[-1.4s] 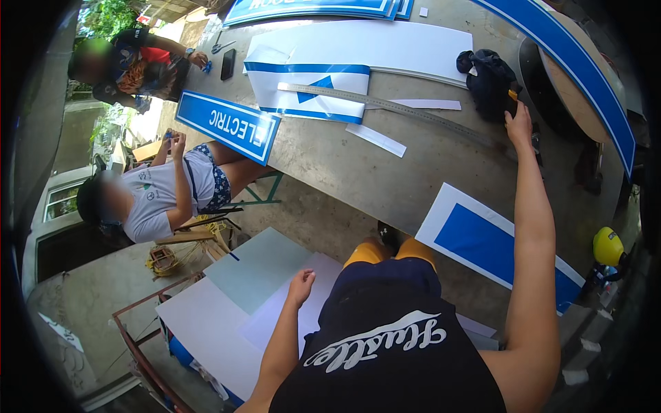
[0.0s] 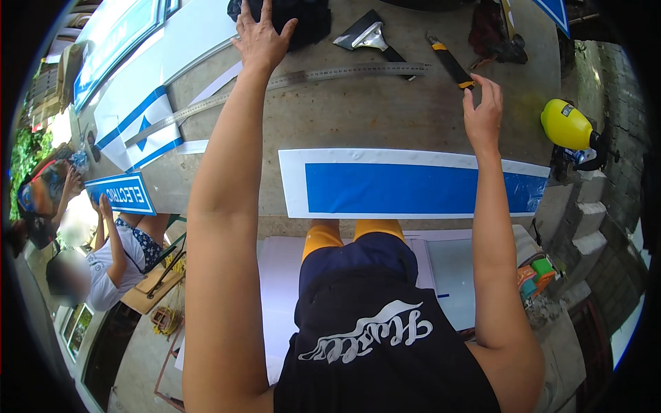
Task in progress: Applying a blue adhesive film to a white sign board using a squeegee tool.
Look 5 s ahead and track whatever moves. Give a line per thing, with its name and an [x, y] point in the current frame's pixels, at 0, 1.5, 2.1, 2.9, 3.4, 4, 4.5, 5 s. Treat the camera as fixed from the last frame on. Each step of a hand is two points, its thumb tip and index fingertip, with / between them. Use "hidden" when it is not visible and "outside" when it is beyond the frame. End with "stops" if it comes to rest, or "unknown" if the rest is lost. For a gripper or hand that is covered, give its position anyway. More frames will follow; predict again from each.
blue adhesive film strip: [418, 189] [441, 173] [438, 162] [442, 176] [481, 192] [476, 187] [429, 167] [425, 170]
left hand: [294, 20]/outside [313, 185]/[288, 182] [312, 186]/[286, 185] [318, 188]/[291, 189] [321, 188]/[298, 192] [314, 180]/[304, 183] [295, 178]/[288, 179] [281, 180]/[279, 181]
right hand: [470, 92]/[475, 78] [490, 230]/[491, 226] [528, 188]/[533, 184] [556, 205]/[559, 207] [605, 272]/[609, 261] [605, 258]/[607, 247] [544, 189]/[543, 187] [528, 183]/[530, 181]

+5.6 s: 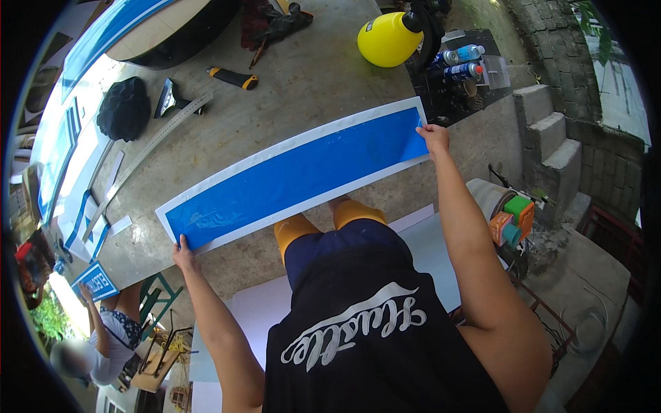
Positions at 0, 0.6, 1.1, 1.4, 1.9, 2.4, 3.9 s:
right hand: [416, 128]/[419, 128] [415, 127]/[418, 128] [414, 128]/[419, 128] [414, 129]/[419, 129] [414, 128]/[419, 128] [414, 127]/[419, 130] [424, 128]/[432, 130]

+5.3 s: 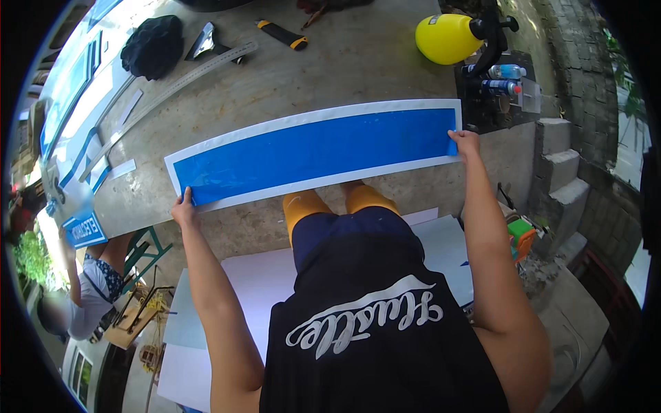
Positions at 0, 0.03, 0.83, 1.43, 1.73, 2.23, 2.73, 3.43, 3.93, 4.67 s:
left hand: [188, 185]/[189, 189] [186, 187]/[188, 190] [184, 182]/[185, 187] [184, 183]/[184, 187] [184, 182]/[185, 186] [185, 182]/[185, 186] [193, 182]/[189, 188] [195, 183]/[187, 193] [189, 213]/[185, 215] [213, 196]/[198, 187]

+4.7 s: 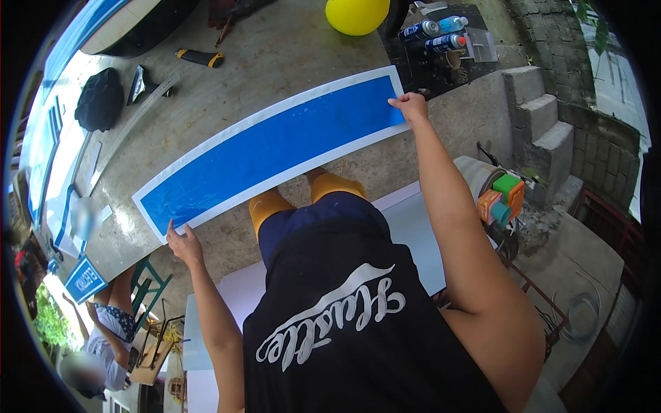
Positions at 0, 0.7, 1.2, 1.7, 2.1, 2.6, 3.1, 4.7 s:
blue adhesive film strip: [268, 147] [280, 139] [281, 135] [283, 137] [278, 141] [271, 145] [271, 146] [279, 142]
left hand: [185, 225]/[170, 221] [273, 168]/[274, 147] [312, 160]/[320, 139] [336, 153]/[342, 133] [351, 135]/[353, 112] [260, 165]/[244, 142] [260, 173]/[242, 146] [268, 170]/[257, 136]
right hand: [390, 102]/[398, 103] [401, 107]/[395, 98] [404, 124]/[395, 118] [399, 119]/[394, 109] [397, 114]/[398, 108] [391, 114]/[403, 107] stops

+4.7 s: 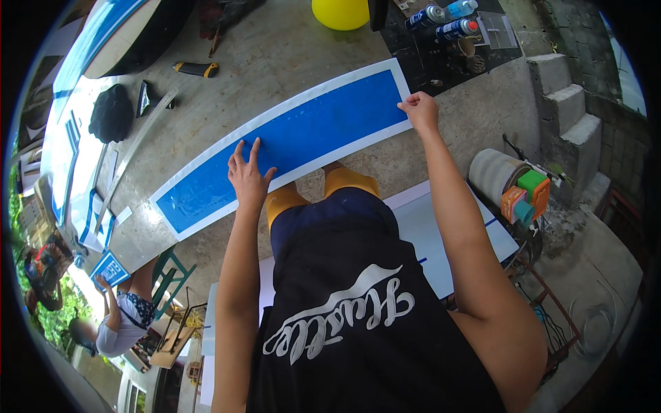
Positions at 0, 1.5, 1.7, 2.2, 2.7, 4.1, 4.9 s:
blue adhesive film strip: [281, 144] [274, 146] [276, 148] [258, 153] [247, 162] [285, 142] [281, 149]
left hand: [272, 171]/[258, 139] [274, 179]/[263, 160] [270, 185]/[257, 169] [223, 207]/[206, 201] [209, 219]/[198, 217] [188, 227]/[180, 230] [184, 218]/[175, 227]
right hand: [400, 105]/[408, 102] [408, 102]/[414, 98] [407, 96]/[414, 91] [368, 84]/[373, 75] [291, 105]/[294, 94] [413, 118]/[415, 113] [397, 105]/[406, 106]

